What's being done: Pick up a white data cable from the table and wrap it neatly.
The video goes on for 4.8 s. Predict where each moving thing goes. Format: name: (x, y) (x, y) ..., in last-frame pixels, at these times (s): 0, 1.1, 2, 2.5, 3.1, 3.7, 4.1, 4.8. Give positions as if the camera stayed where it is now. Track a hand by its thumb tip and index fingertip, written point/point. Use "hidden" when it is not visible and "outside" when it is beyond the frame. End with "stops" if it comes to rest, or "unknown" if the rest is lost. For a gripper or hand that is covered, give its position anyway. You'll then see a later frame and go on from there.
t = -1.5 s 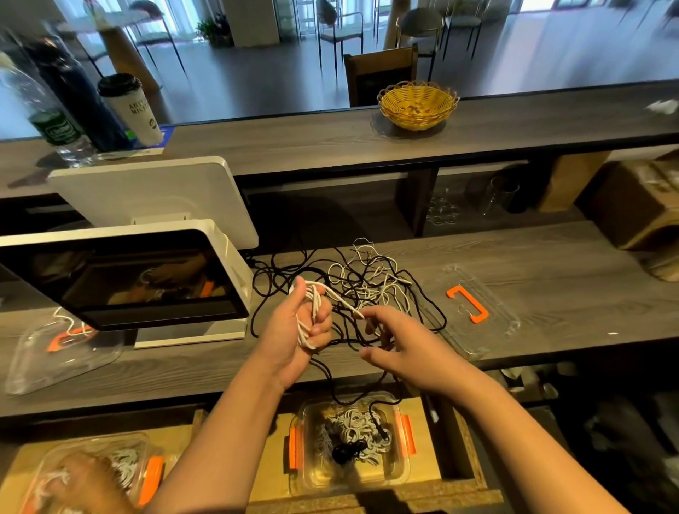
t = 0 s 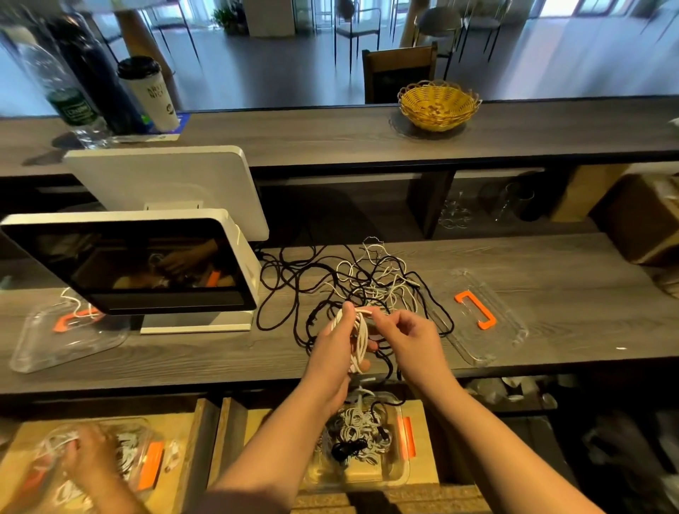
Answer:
white data cable: (356, 337) (387, 350) (416, 327) (422, 334) (432, 353) (419, 340) (416, 321) (433, 357)
left hand: (349, 302)/(377, 311) (388, 313)/(399, 346) (396, 299)/(420, 290) (398, 307)/(416, 300) (413, 311)/(417, 348) (406, 304)/(421, 329) (384, 290)/(397, 323) (424, 309)/(420, 353)
right hand: (374, 311)/(375, 334) (384, 344)/(404, 342) (407, 331)/(399, 350) (423, 345)/(427, 352) (428, 362)/(433, 362) (430, 324)/(427, 337) (415, 356)/(422, 377) (427, 322)/(416, 325)

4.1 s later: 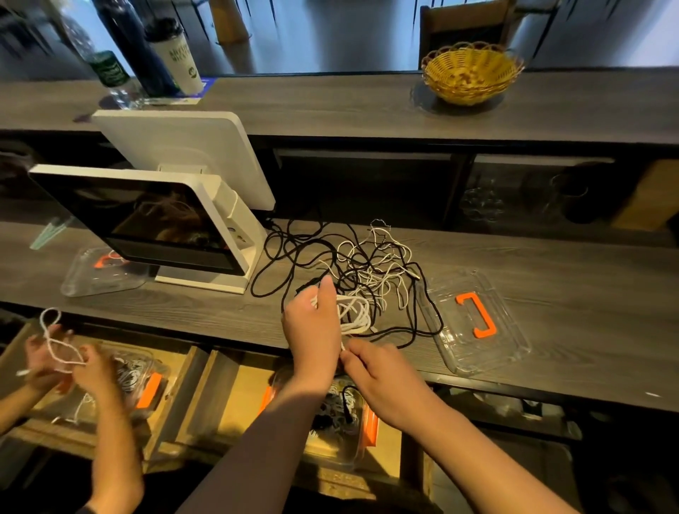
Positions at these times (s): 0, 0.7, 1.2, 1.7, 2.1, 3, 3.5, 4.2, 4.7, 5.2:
white data cable: (351, 316) (357, 355) (323, 320) (333, 329) (332, 331) (339, 342) (343, 335) (338, 335) stops
left hand: (327, 278)/(326, 314) (359, 305)/(347, 350) (307, 296)/(320, 325) (323, 304)/(312, 343) (324, 304)/(318, 321) (333, 343)/(326, 322) (338, 335)/(337, 330) (324, 337)/(338, 335) (323, 340)/(303, 364) (324, 346)/(330, 371)
right hand: (340, 352)/(343, 374) (361, 319)/(353, 320) (340, 351)/(330, 348) (311, 354)/(306, 370) (295, 360)/(294, 356) (340, 320)/(325, 317) (336, 316)/(331, 332) (339, 335)/(325, 339) (334, 344)/(320, 343) (321, 350)/(314, 335)

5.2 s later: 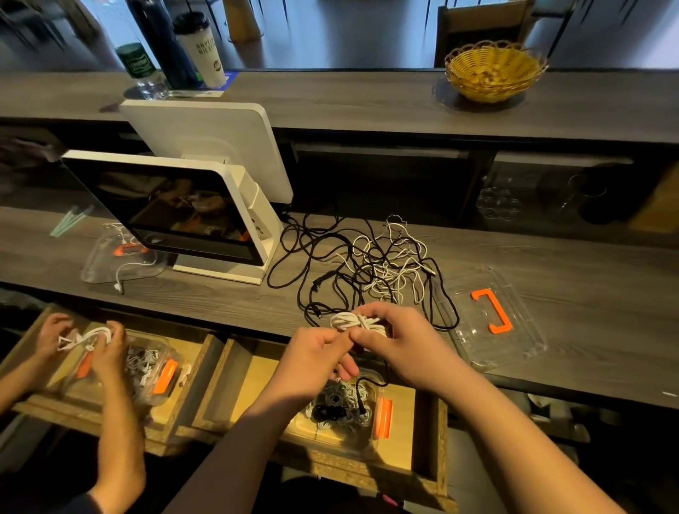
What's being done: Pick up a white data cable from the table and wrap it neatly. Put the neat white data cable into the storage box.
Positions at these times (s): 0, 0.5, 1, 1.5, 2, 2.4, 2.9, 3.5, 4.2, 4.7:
white data cable: (356, 323) (372, 317) (388, 328) (357, 368) (339, 391) stops
white data cable: (386, 267) (386, 267) (386, 267) (386, 267) (386, 267) (386, 267) (393, 263) (403, 196) (393, 251) (369, 256)
left hand: (352, 330)/(358, 355) (355, 317)/(375, 344) (365, 313)/(374, 353) (352, 370)/(353, 367) (333, 388)/(325, 373) (379, 296)/(383, 291) (398, 277)/(408, 271) (387, 175)/(391, 173) (382, 236)/(374, 267) (347, 225)/(355, 260)
right hand: (352, 333)/(344, 318) (373, 322)/(364, 314) (405, 329)/(389, 323) (365, 363)/(373, 359) (347, 382)/(361, 364) (392, 303)/(395, 301) (396, 283)/(392, 279) (432, 196)/(420, 204) (421, 233)/(420, 239) (383, 266)/(372, 295)

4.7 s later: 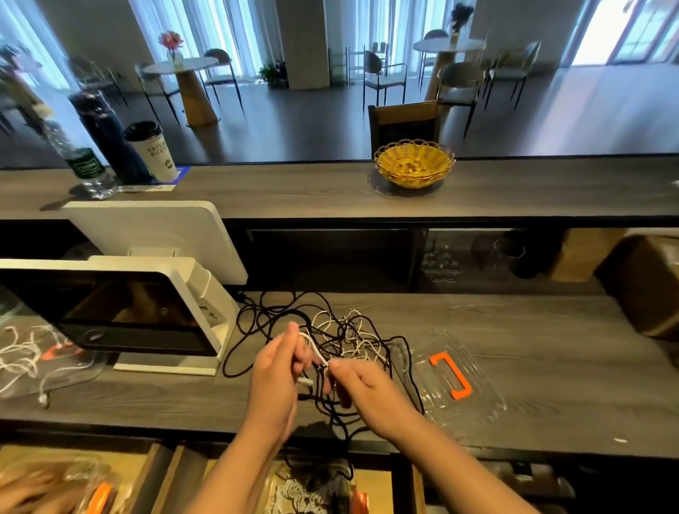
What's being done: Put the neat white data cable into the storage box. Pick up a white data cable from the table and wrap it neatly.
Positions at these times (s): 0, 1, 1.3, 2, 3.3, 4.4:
white data cable: (316, 352) (326, 367) (318, 357) (315, 337) (303, 350) (312, 364)
left hand: (291, 325)/(302, 360) (306, 321)/(330, 348) (319, 328)/(341, 380) (276, 327)/(295, 321) (284, 320)/(322, 315) (320, 330)/(329, 376)
right hand: (331, 361)/(323, 391) (310, 395)/(309, 408) (311, 359)/(318, 357) (366, 334)/(365, 337) (330, 350)/(315, 378) (306, 367)/(309, 366)

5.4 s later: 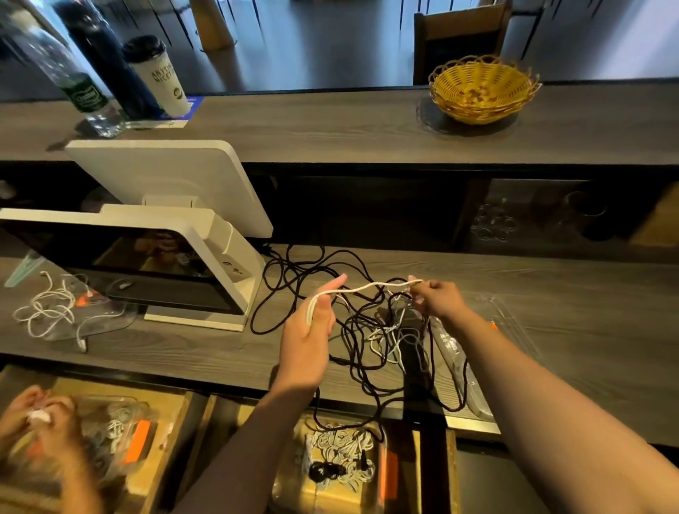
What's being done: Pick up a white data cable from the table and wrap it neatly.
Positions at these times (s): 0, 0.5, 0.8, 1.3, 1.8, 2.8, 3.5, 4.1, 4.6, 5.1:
white data cable: (345, 294) (356, 311) (312, 309) (343, 266) (339, 268) (299, 252) (337, 286) (335, 253) (312, 225) (316, 232)
thin tangled white cable: (395, 331) (417, 293) (406, 302) (398, 346) (375, 338) (383, 299) (374, 337) (386, 317) (400, 310) (403, 300)
left hand: (323, 292)/(346, 273) (320, 311)/(359, 342) (230, 334)/(292, 359) (374, 263)/(343, 298) (359, 258)/(344, 280) (296, 249)/(277, 278) (344, 238)/(337, 264) (339, 234)/(345, 253) (318, 207)/(328, 228) (316, 217)/(326, 236)
right hand: (408, 280)/(410, 294) (416, 208)/(415, 216) (400, 220)/(403, 223) (368, 258)/(354, 249) (356, 266)/(352, 264) (412, 196)/(411, 203) (349, 267)/(337, 257) (376, 268)/(379, 267) (378, 256)/(383, 258) (393, 251)/(398, 255)

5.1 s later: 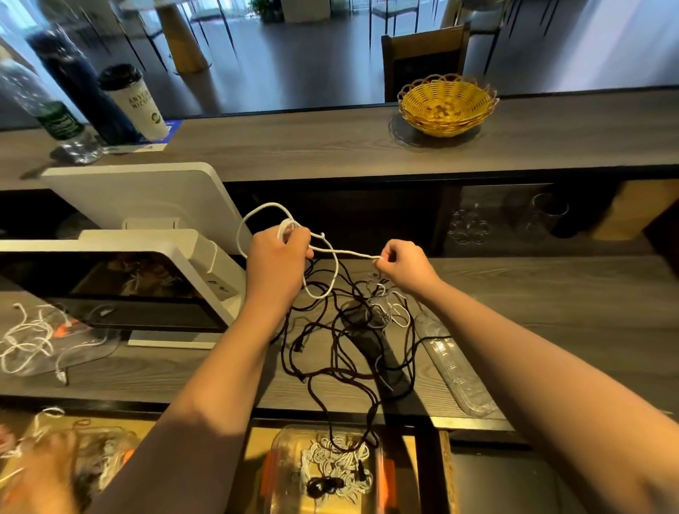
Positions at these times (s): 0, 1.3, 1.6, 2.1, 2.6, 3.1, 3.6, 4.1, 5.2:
white data cable: (300, 246) (258, 246) (300, 273) (332, 289) (293, 285) (275, 278) (232, 272) (323, 344) (335, 394)
thin tangled white cable: (386, 304) (381, 304) (370, 307) (371, 335) (356, 334) (352, 319) (359, 326) (380, 330) (380, 330)
left hand: (300, 231)/(310, 249) (250, 230)/(265, 247) (297, 267)/(300, 289) (373, 293)/(345, 323) (284, 270)/(293, 294) (260, 260)/(272, 284) (242, 257)/(256, 281) (328, 301)/(320, 324) (316, 346)/(364, 327)
right hand: (376, 259)/(381, 263) (395, 293)/(395, 294) (362, 299)/(367, 298) (353, 305)/(360, 310) (354, 298)/(347, 294) (375, 295)/(372, 291) (389, 319)/(385, 311) (370, 272)/(365, 267) (380, 367)/(369, 383)

